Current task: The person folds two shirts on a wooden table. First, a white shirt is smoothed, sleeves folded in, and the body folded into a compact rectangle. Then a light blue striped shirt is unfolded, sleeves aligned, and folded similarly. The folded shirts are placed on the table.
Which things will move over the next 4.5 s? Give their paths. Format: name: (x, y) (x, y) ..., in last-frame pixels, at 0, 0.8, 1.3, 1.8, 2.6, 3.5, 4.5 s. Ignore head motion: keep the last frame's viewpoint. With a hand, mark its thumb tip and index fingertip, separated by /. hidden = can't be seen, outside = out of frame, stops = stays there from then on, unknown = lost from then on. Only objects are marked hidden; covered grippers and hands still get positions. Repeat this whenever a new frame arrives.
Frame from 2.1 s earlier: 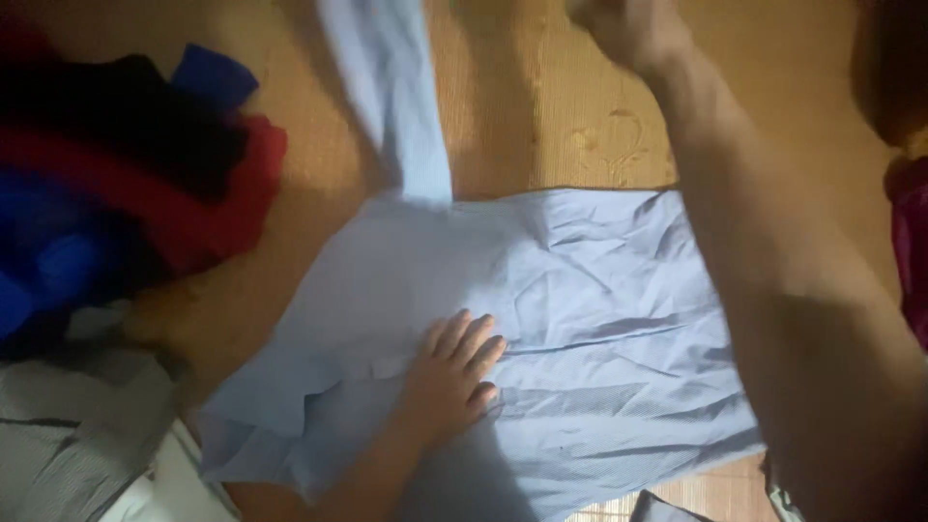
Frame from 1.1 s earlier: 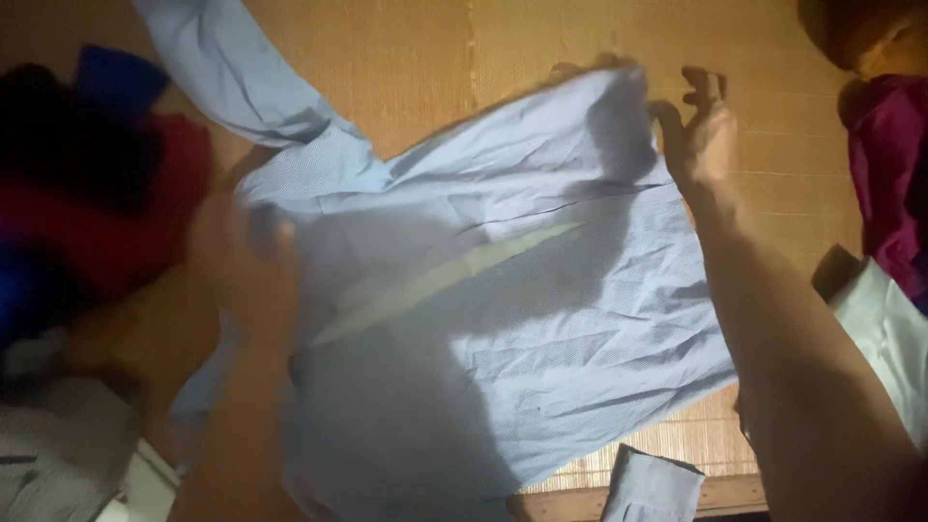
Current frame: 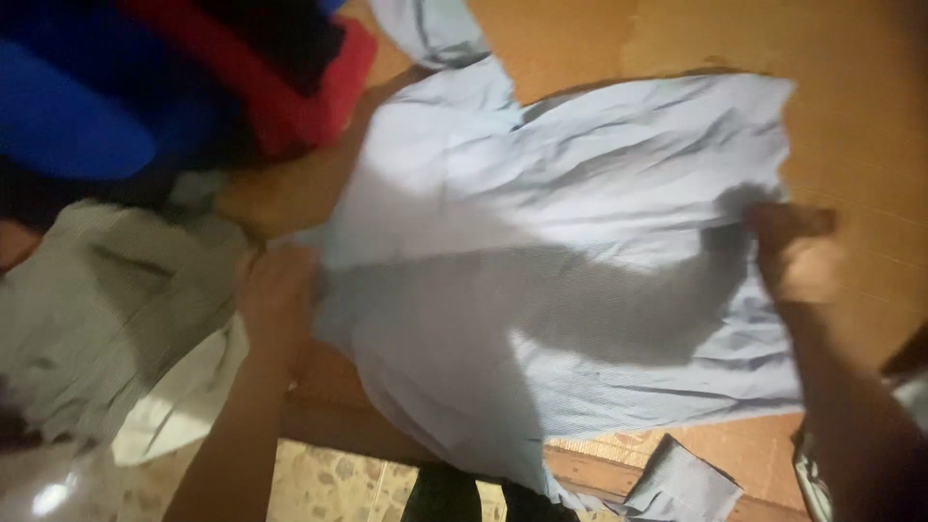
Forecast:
light blue striped long-sleeved shirt: (544, 261) (550, 266) (543, 263) (553, 267) (558, 268) (580, 276) (576, 289)
left hand: (326, 271)/(326, 251) (452, 220)/(449, 178) (438, 229)/(431, 178) (467, 317)/(463, 282) (587, 482)/(570, 433) (545, 440)/(537, 403) (345, 339)/(327, 324)
right hand: (725, 228)/(737, 207) (603, 166)/(616, 121) (696, 215)/(714, 175) (860, 360)/(871, 342) (813, 377)/(817, 369) (838, 428)/(871, 426) (586, 393)/(588, 366)

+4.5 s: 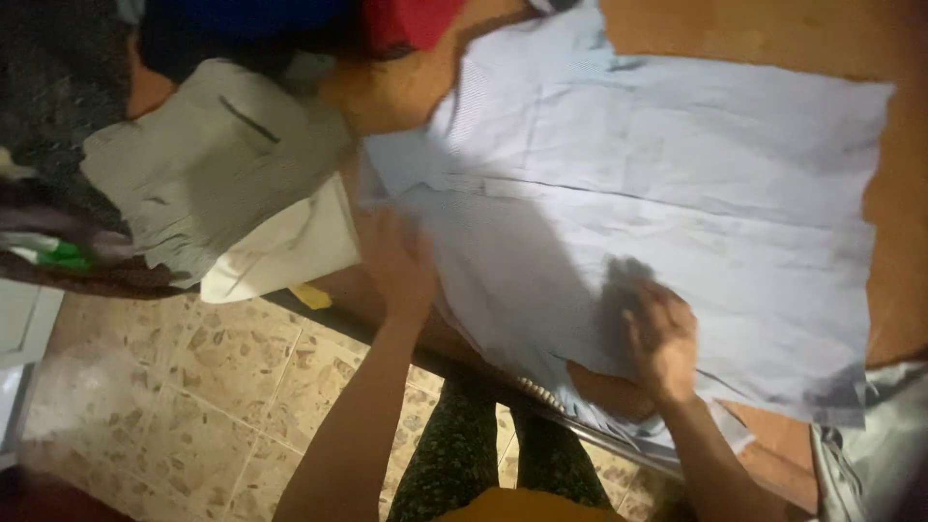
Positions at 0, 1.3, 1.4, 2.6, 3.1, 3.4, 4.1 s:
light blue striped long-sleeved shirt: (638, 210) (609, 184) (609, 184) (596, 181) (612, 195) stops
left hand: (419, 225)/(406, 210) (370, 198)/(378, 195) (371, 204)/(380, 197) (397, 197)/(400, 207) (398, 187)/(400, 200) (394, 184)/(391, 201) (391, 179)/(390, 199)
right hand: (625, 313)/(632, 288) (465, 98)/(464, 86) (469, 95)/(464, 81) (436, 155)/(423, 126) (450, 199)/(447, 199) (469, 245)/(463, 229) (451, 278)/(463, 282)

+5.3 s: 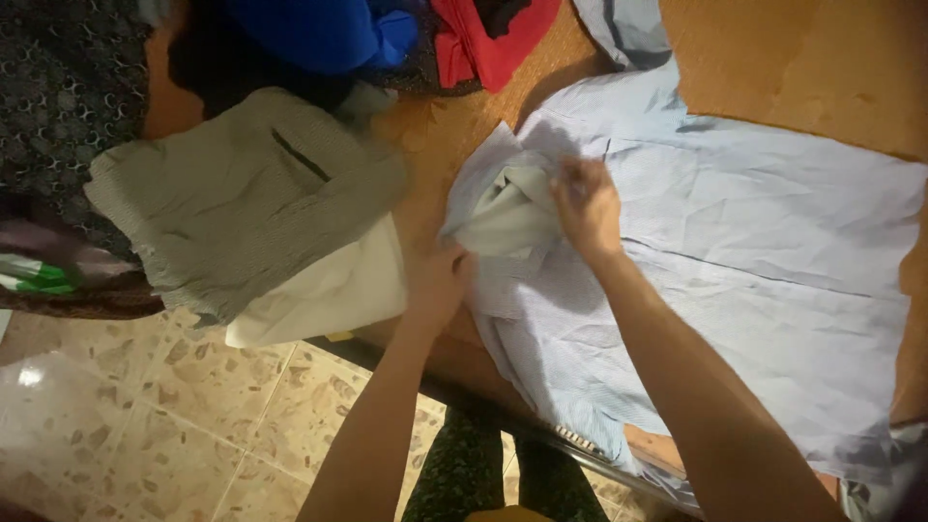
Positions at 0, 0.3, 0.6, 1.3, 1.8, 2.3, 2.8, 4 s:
light blue striped long-sleeved shirt: (696, 268) (687, 263) (689, 266) (708, 268) (689, 286) (691, 289) (707, 291) (682, 276)
left hand: (468, 255)/(469, 263) (471, 254)/(465, 265) (477, 209)/(469, 200) (519, 234)/(531, 206) (563, 327)/(559, 299) (576, 452)/(593, 401) (558, 418)/(590, 395) (595, 455)/(631, 420)
right hand: (560, 186)/(564, 167) (526, 194)/(528, 187) (525, 228)/(519, 218) (607, 276)/(635, 232) (804, 477)/(791, 467) outside/(729, 521) outside outside

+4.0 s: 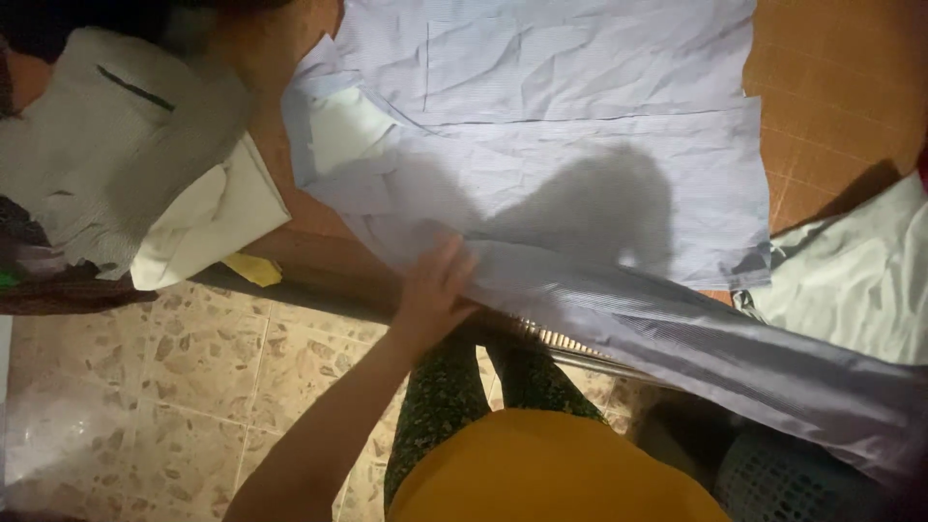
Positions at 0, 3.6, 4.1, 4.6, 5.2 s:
light blue striped long-sleeved shirt: (536, 130) (537, 210) (534, 162) (552, 153) (513, 121)
left hand: (473, 307)/(475, 255) (391, 270)/(392, 275) (423, 314)/(441, 272) (407, 296)/(411, 288) (414, 292)/(402, 286)
right hand: (917, 423)/(892, 406) outside unknown

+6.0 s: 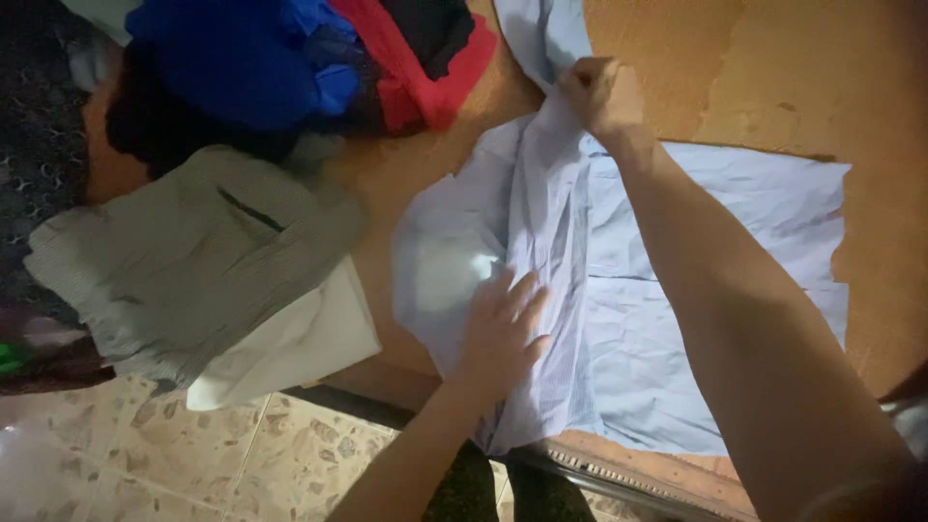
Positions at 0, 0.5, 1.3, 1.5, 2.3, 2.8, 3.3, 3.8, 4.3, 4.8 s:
light blue striped long-sleeved shirt: (616, 290) (623, 281) (619, 273) (616, 276) (630, 292) (632, 296) (632, 298) (629, 294) (626, 283) (598, 247)
left hand: (540, 344)/(540, 293) (563, 377)/(559, 302) (535, 406)/(553, 371) (532, 425)/(552, 376) (555, 441)/(559, 424) (608, 428)/(595, 435) (604, 447)/(597, 445) (504, 369)/(501, 357) (577, 363)/(585, 318) (572, 327)/(578, 313)
right hand: (571, 82)/(570, 83) (556, 119)/(574, 74) (576, 104)/(586, 112) (588, 99)/(597, 98) (665, 140)/(663, 135) (684, 159)/(688, 159) (720, 182)/(719, 191) (728, 192)/(727, 197) (636, 191)/(666, 156) (495, 21)/outside

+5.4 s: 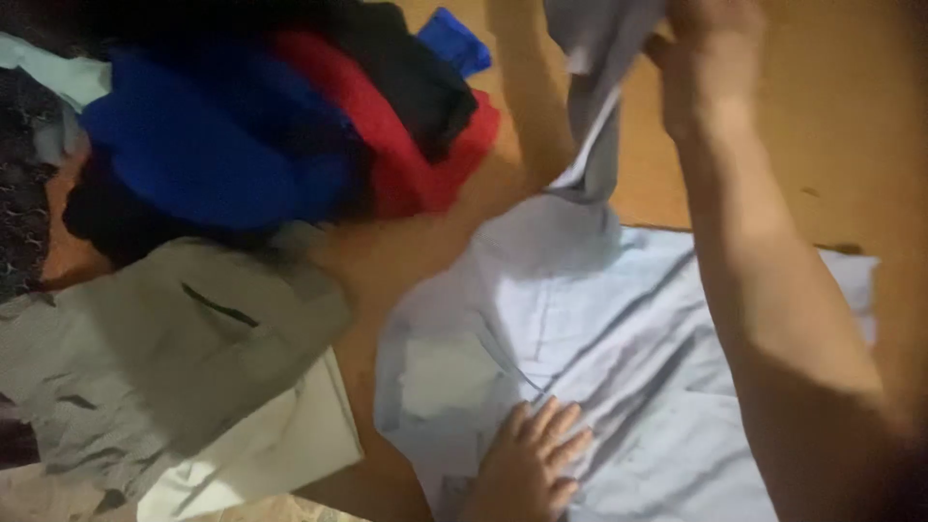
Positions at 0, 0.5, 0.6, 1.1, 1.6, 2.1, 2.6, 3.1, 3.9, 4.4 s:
light blue striped long-sleeved shirt: (631, 384) (656, 410) (661, 415) (668, 414) (664, 414) (672, 410) (671, 399) (659, 393) (690, 485) (668, 501)
left hand: (575, 486)/(588, 430) (594, 498)/(598, 442) (588, 497)/(602, 444) (546, 325)/(537, 315) (511, 256)/(512, 253) (499, 270)/(503, 259) (610, 329)/(613, 282) (511, 244)/(497, 221) (501, 492)/(500, 489) outside
right hand: outside outside/(709, 497) outside/(783, 506) outside/(763, 512) outside outside (684, 469)/(718, 429) (794, 300)/(804, 261) outside outside

